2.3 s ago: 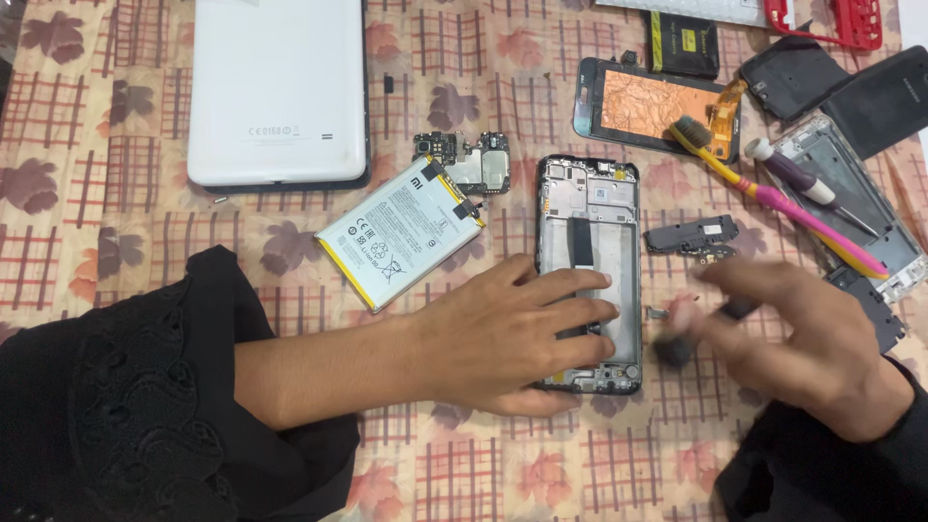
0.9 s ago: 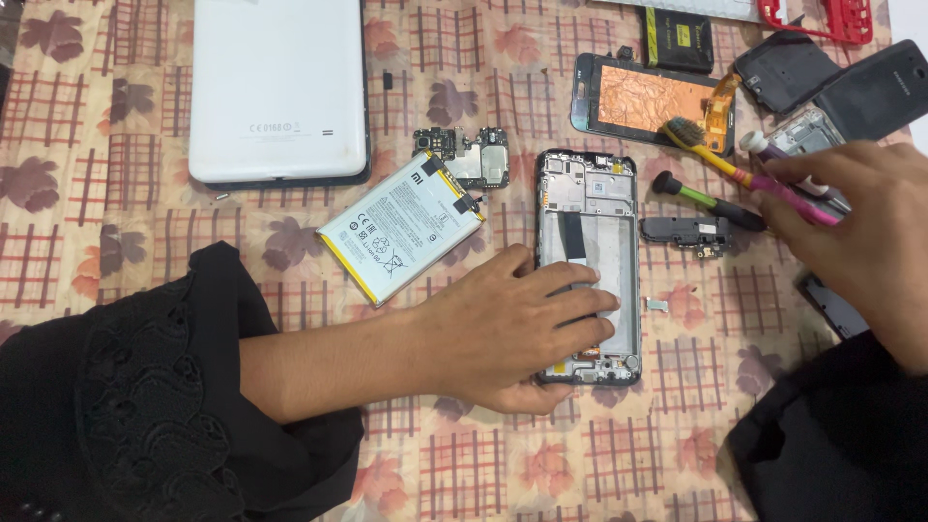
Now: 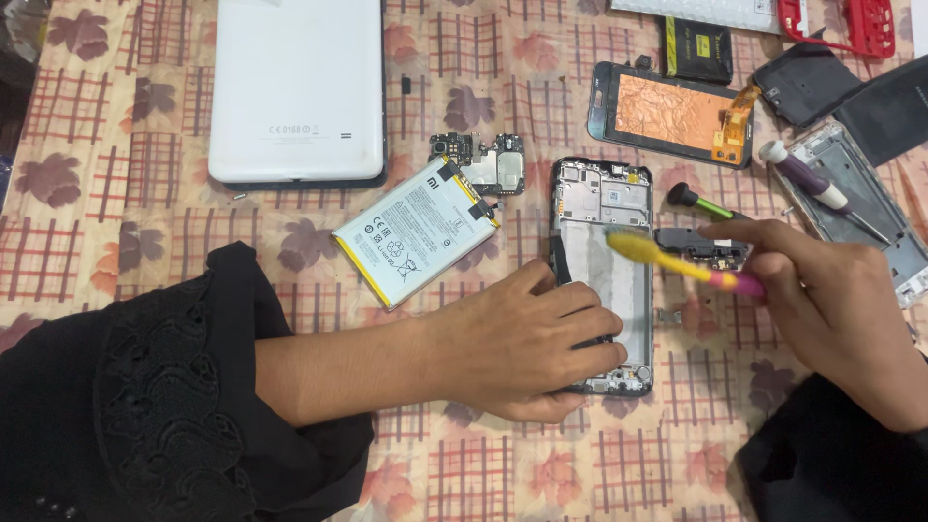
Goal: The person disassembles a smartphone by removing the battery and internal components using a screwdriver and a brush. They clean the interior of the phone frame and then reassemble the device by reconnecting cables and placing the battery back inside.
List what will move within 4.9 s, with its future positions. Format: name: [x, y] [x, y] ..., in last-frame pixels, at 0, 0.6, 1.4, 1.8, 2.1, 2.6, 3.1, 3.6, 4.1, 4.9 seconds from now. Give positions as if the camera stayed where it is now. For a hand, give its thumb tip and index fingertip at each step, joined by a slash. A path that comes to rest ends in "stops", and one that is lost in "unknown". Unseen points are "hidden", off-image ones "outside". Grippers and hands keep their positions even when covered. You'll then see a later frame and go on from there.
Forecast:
yellow and pink toothbrush: [725, 280] [711, 266] [690, 224] [693, 215] [701, 215] [713, 213] [681, 223] [716, 214] [736, 217] [764, 238]
left hand: [565, 408]/[609, 353] [570, 407]/[608, 355] [571, 405]/[606, 357] [571, 408]/[607, 357] [571, 410]/[604, 359] [571, 401]/[594, 357] stops
right hand: [750, 247]/[720, 226] [747, 291]/[763, 247] [743, 266]/[725, 228] [733, 264]/[720, 223] [745, 259]/[735, 230] [754, 261]/[739, 219] [724, 263]/[705, 216] [757, 258]/[736, 220] [796, 262]/[772, 222] [810, 268]/[784, 236]

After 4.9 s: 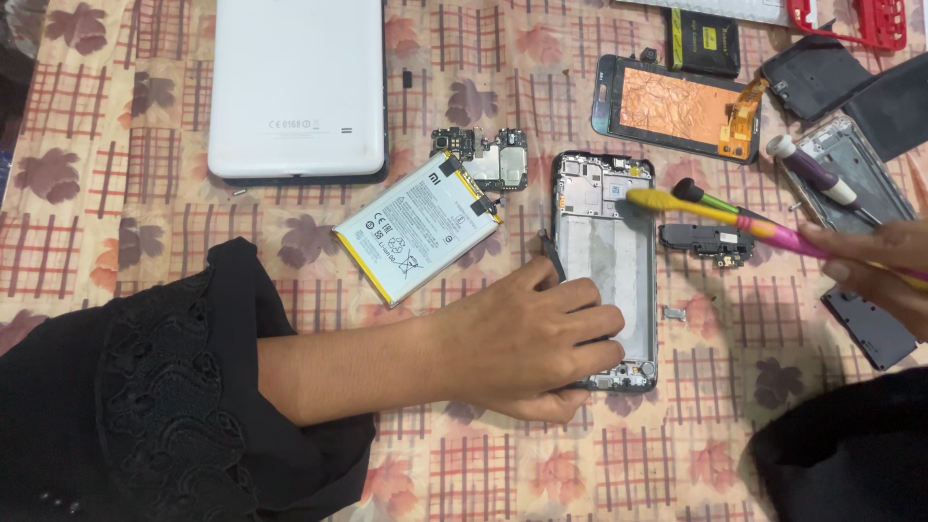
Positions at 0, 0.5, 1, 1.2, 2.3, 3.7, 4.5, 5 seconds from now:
yellow and pink toothbrush: [768, 232] [685, 244] [705, 241] [738, 368] [711, 349] [748, 344] [795, 322] [811, 179]
left hand: [571, 395]/[591, 354] [571, 398]/[593, 354] [576, 399]/[596, 355] [578, 413]/[602, 353] [549, 397]/[598, 348] [550, 387]/[600, 333] stops
right hand: [814, 262]/[788, 230] [747, 278]/[723, 253] [771, 277]/[744, 250] [813, 352]/[771, 348] [789, 348]/[754, 338] [821, 348]/[777, 340] [847, 309]/[822, 289] [851, 208]/[855, 176]

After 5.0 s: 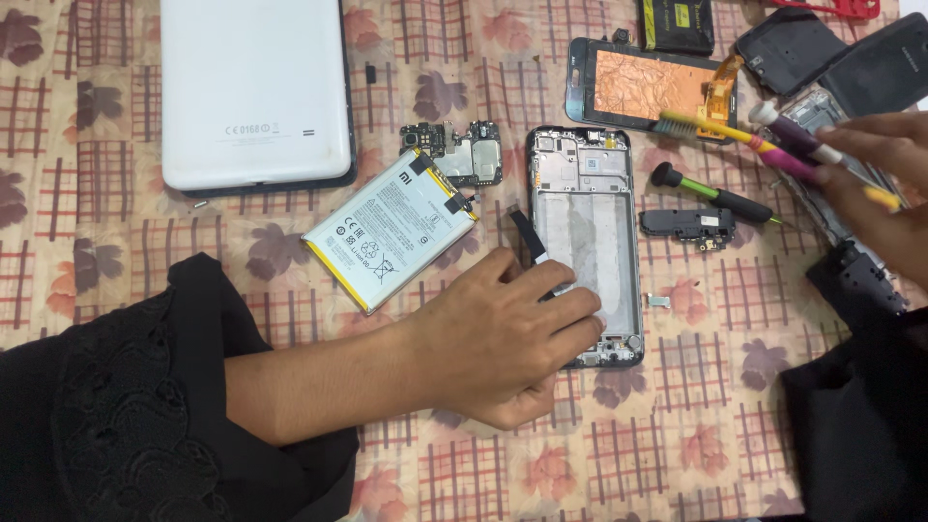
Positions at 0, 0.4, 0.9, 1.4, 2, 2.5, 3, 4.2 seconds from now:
small charging port circuit board: [706, 244] [707, 241] [707, 238] [707, 233] [618, 360] [605, 366] [606, 362] [598, 364]
black loudspeaker module: [686, 223] [682, 219] [687, 217] [686, 203] stops
left hand: [535, 379]/[581, 321] [534, 383]/[588, 323] [545, 401]/[616, 350] [536, 384]/[602, 325] [537, 384]/[599, 328] [536, 386]/[598, 327] [536, 384]/[596, 330] [538, 393]/[596, 332]
right hand: [821, 185]/[823, 152] [713, 263]/[711, 212] [742, 267]/[733, 245] [725, 255]/[734, 241] [665, 373]/[657, 346] [622, 390]/[627, 345] [619, 376]/[645, 357] [634, 381]/[623, 353]

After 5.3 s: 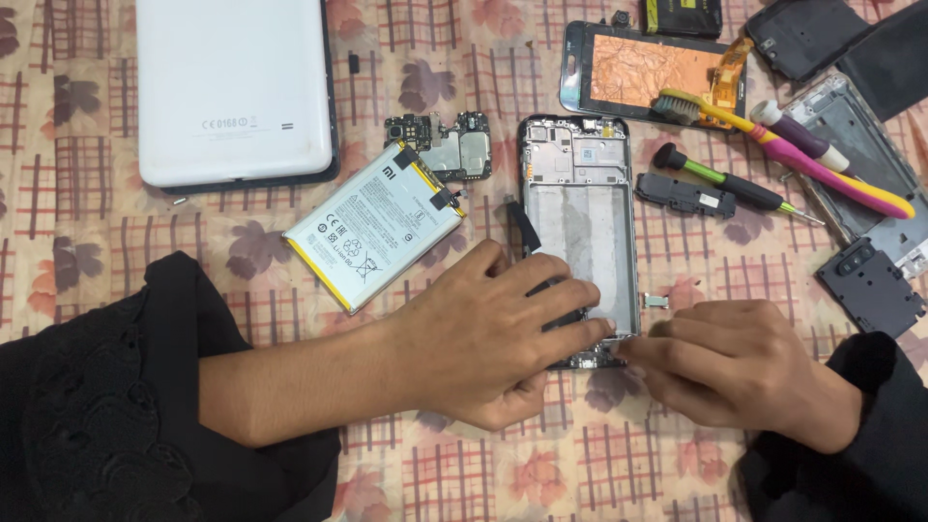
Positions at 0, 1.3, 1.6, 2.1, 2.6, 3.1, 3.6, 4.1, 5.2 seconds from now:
black ribbon flex cable: [529, 239] [533, 241] [532, 241] [534, 242] [537, 243] [541, 252] [548, 267] [561, 251] [561, 257]
small charging port circuit board: [596, 354] [604, 358] [606, 357] [606, 358] [610, 358] [612, 354] [615, 350] [618, 346] hidden
left hand: [527, 384]/[590, 324] [533, 391]/[596, 342] [532, 392]/[595, 340] [534, 392]/[598, 340] [537, 395]/[601, 344] [545, 402]/[607, 346] [577, 374]/[594, 331] [558, 380]/[585, 333] [559, 388]/[576, 349]
right hand: [647, 360]/[633, 345] [642, 368]/[639, 358] [646, 364]/[636, 349] [645, 356]/[634, 343] [651, 360]/[638, 340] [662, 357]/[646, 340] [647, 367]/[639, 342] [666, 333]/[652, 325] [655, 371]/[643, 355]

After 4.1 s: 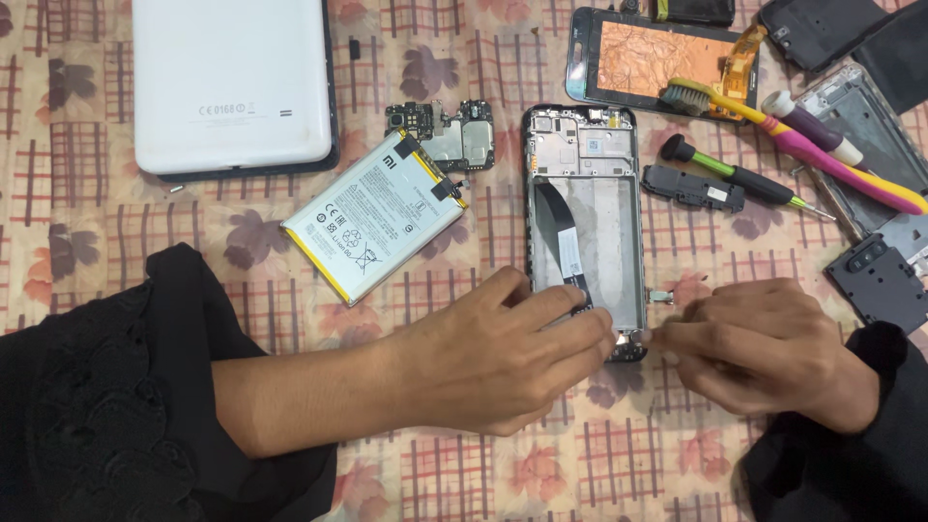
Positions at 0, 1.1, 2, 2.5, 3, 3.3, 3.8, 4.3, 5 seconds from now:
small charging port circuit board: [624, 348] hidden hidden hidden [605, 362] [606, 362] hidden hidden hidden
left hand: [563, 383]/[590, 335] [563, 391]/[580, 351] [557, 398]/[620, 343] [555, 399]/[602, 351] [530, 389]/[594, 353] [535, 393]/[599, 346] [537, 403]/[599, 348] [544, 397]/[595, 348] [546, 390]/[592, 343]
right hand: [672, 335]/[658, 326] [661, 373]/[649, 357] [661, 374]/[656, 364] [663, 376]/[650, 356] [663, 377]/[648, 355] [661, 374]/[650, 357] [660, 362]/[643, 351] [650, 360]/[638, 343] [643, 350]/[641, 341]

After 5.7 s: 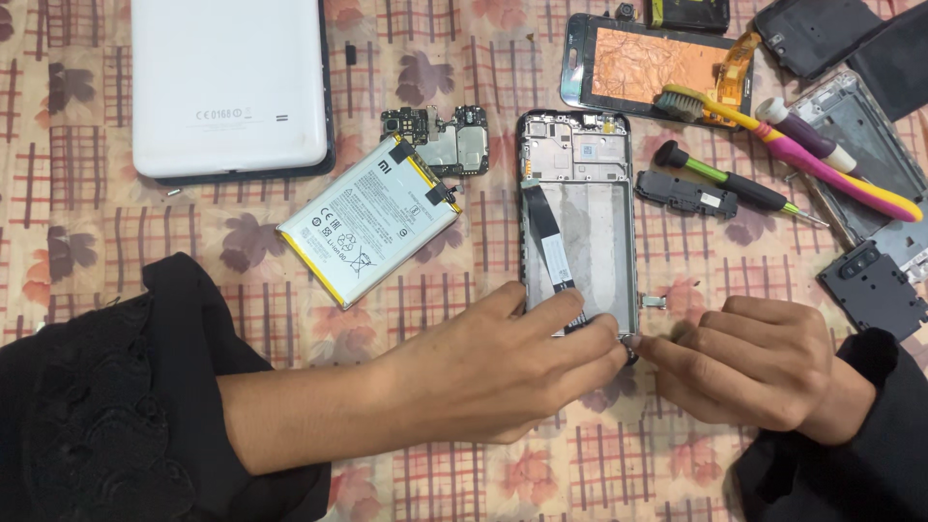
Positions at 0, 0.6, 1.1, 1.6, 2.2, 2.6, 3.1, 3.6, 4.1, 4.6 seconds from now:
white Mi battery with yellow edges: [370, 222] [370, 222] [370, 222] [370, 222] [370, 222] [413, 260] [458, 305] [596, 270] [583, 323] [578, 317]
open smartphone frame: [577, 238] [579, 235] [577, 240] [579, 241] [579, 252] [579, 252] [579, 252] [582, 270] [582, 296] [576, 296]
black ribbon flex cable: [555, 260] [561, 254] [572, 256] [572, 256] [577, 266] [603, 339] [604, 428] [637, 453] [682, 478] [580, 314]
left hand: [554, 393]/[607, 340] [564, 386]/[599, 341] [540, 397]/[597, 343] [535, 383]/[612, 340] [462, 301]/[514, 203] [352, 297]/[404, 182] [363, 253]/[444, 181] [630, 196]/[622, 165] [579, 270]/[576, 237] [463, 177]/[444, 124]
right hand: [663, 346]/[650, 327] [668, 341]/[651, 325] [655, 336]/[643, 322] [652, 341]/[645, 329] [675, 390]/[648, 292] [663, 395]/[665, 278] [621, 397]/[618, 382] [636, 406]/[618, 388] [651, 412]/[627, 392] [642, 337]/[640, 321]

